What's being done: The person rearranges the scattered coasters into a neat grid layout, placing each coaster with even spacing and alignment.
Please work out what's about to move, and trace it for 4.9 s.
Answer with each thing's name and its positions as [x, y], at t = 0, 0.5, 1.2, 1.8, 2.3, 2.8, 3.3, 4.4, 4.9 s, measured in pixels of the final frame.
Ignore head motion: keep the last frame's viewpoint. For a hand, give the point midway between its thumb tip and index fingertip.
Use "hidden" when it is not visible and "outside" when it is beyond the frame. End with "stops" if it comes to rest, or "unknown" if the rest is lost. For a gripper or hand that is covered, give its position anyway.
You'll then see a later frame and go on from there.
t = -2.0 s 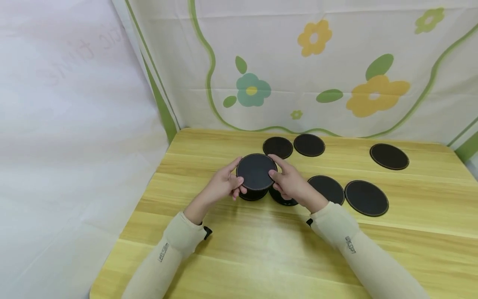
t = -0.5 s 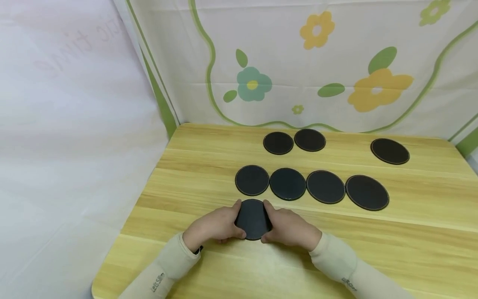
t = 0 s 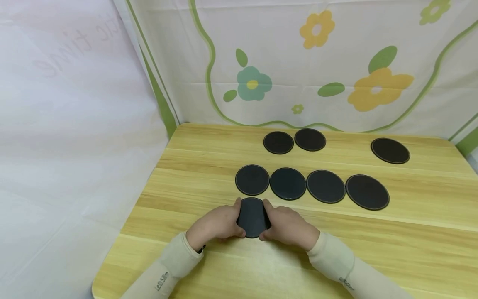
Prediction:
round black coaster: [279, 143] [279, 143] [279, 143] [279, 143] [279, 143] [279, 143] [280, 141] [285, 131] [288, 137]
left hand: [243, 217] [241, 215] [240, 215] [240, 214] [254, 177] [273, 141] [269, 138] [271, 128] [273, 131]
right hand: [262, 221] [260, 220] [259, 221] [259, 222] [270, 177] [289, 143] [292, 135] [297, 123] [303, 128]

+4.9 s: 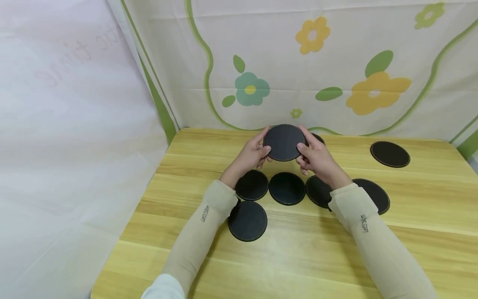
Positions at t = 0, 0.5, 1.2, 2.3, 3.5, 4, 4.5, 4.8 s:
round black coaster: [285, 142] [284, 153] [286, 164] [289, 205] [289, 227] stops
left hand: [270, 136] [270, 145] [272, 158] [275, 197] [277, 220] [278, 219] [278, 217] [269, 206]
right hand: [300, 132] [298, 143] [302, 156] [303, 197] [300, 221] stops

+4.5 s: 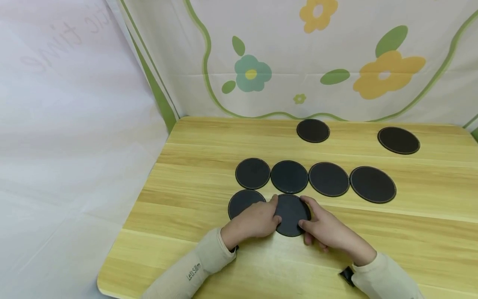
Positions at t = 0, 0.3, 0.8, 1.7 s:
left hand: [279, 207] [271, 197] [280, 172] [307, 129]
right hand: [300, 210] [300, 211] [309, 194] [332, 133]

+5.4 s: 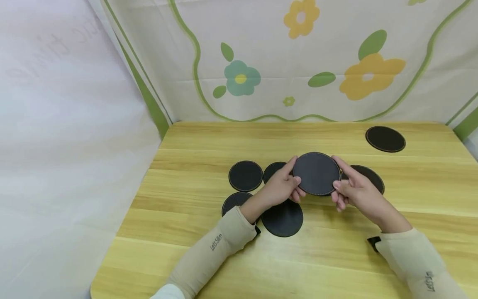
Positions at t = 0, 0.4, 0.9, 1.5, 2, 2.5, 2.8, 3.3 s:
round black coaster: [317, 174] [327, 193] [330, 212] [329, 218] [327, 217] [325, 217] [325, 217] hidden
left hand: [300, 167] [310, 186] [313, 207] [314, 213] [321, 214] [330, 230] [332, 237] unknown
right hand: [335, 169] [345, 189] [348, 209] [344, 214] stops

